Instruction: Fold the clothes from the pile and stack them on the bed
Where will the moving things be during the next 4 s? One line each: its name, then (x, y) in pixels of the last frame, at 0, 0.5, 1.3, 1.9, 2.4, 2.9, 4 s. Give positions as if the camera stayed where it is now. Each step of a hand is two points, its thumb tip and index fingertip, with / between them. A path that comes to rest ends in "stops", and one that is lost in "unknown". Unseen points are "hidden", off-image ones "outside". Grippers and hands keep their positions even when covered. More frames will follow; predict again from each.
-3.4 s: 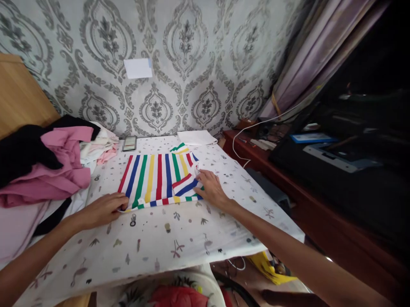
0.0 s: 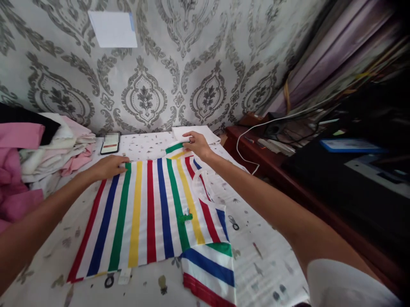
multicolored striped T-shirt: (159, 213) (146, 219) (158, 216) (148, 218) (149, 218) (154, 215) (147, 224)
left hand: (124, 169)/(126, 168) (106, 186)/(113, 188) (153, 184)/(149, 170) (107, 192)/(111, 188) (100, 190)/(107, 190) (137, 182)/(137, 171) (99, 284)/(106, 268)
right hand: (181, 145)/(180, 138) (192, 191)/(184, 187) (170, 177)/(169, 167) (184, 195)/(182, 193) (191, 191)/(186, 191) (172, 173)/(172, 167) (238, 281)/(215, 271)

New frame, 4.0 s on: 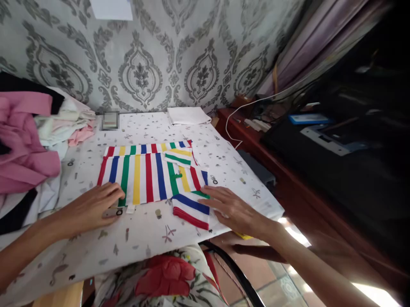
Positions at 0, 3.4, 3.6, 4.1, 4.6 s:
multicolored striped T-shirt: (151, 175) (152, 165) stops
left hand: (118, 211)/(121, 204) (106, 185)/(103, 185) (116, 178)/(117, 174) (132, 181)/(136, 175) (114, 182)/(106, 186)
right hand: (215, 208)/(200, 202) (189, 186)/(184, 173) (181, 171)/(175, 162) (174, 162)/(173, 153) (183, 155)/(180, 156)

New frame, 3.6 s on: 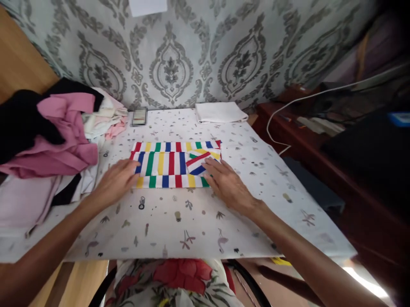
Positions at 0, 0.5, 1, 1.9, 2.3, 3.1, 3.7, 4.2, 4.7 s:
left hand: (141, 174)/(142, 169) (155, 178)/(159, 172) (139, 177)/(132, 180) (137, 171)/(135, 174) (167, 179)/(171, 164) (170, 168)/(173, 156) (204, 174)/(209, 164) (133, 173)/(130, 175) (132, 147)/(133, 147)
right hand: (206, 175)/(200, 164) (199, 164)/(198, 153) (210, 156)/(206, 157) (198, 160)/(192, 152) (186, 168)/(185, 155) (198, 190)/(191, 178) (232, 196)/(226, 182) unknown

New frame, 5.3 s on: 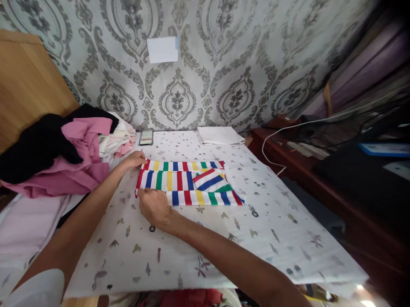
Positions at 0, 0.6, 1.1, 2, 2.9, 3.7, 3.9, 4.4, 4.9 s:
multicolored striped T-shirt: (186, 182) (198, 183) (200, 184) (199, 181) (201, 184) (207, 180) (215, 181) (224, 185) (225, 181)
left hand: (148, 163)/(144, 161) (188, 161)/(182, 161) (184, 163)/(186, 163) (184, 189)/(184, 176) (183, 182)/(183, 169) (184, 155)/(182, 150) (212, 152)/(207, 148) (230, 158)/(226, 159) (233, 191)/(226, 176)
right hand: (145, 199)/(140, 199) (180, 200)/(187, 199) (182, 199)/(188, 197) (186, 200)/(188, 198) (181, 213)/(174, 207) (193, 199)/(191, 197) (219, 199)/(223, 199) (244, 201)/(250, 203) (250, 191)/(247, 187)

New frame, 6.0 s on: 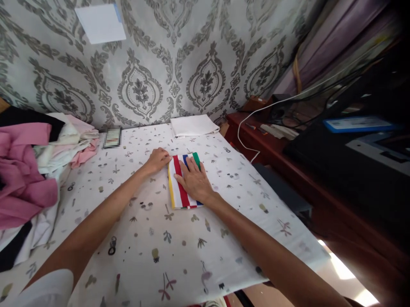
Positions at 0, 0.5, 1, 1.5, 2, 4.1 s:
multicolored striped T-shirt: (186, 181) (184, 182) (188, 182) (188, 184) (196, 190) (190, 121)
right hand: (175, 174)/(180, 161) (177, 171)/(180, 162) (169, 169)/(170, 160) (168, 169)/(168, 161) (185, 156)/(180, 151) (205, 123)/(205, 122)

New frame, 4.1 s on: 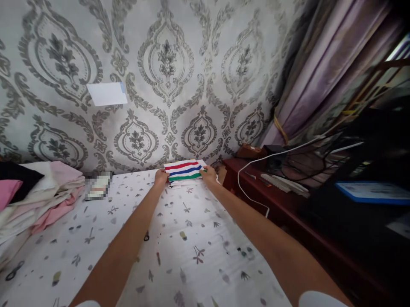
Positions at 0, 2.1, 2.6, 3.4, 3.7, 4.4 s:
multicolored striped T-shirt: (184, 171) (178, 179) stops
right hand: (200, 171)/(200, 169) (133, 283)/(135, 273) (126, 295)/(128, 287) (139, 281)/(141, 257) (145, 273)/(145, 261) outside/(126, 281)

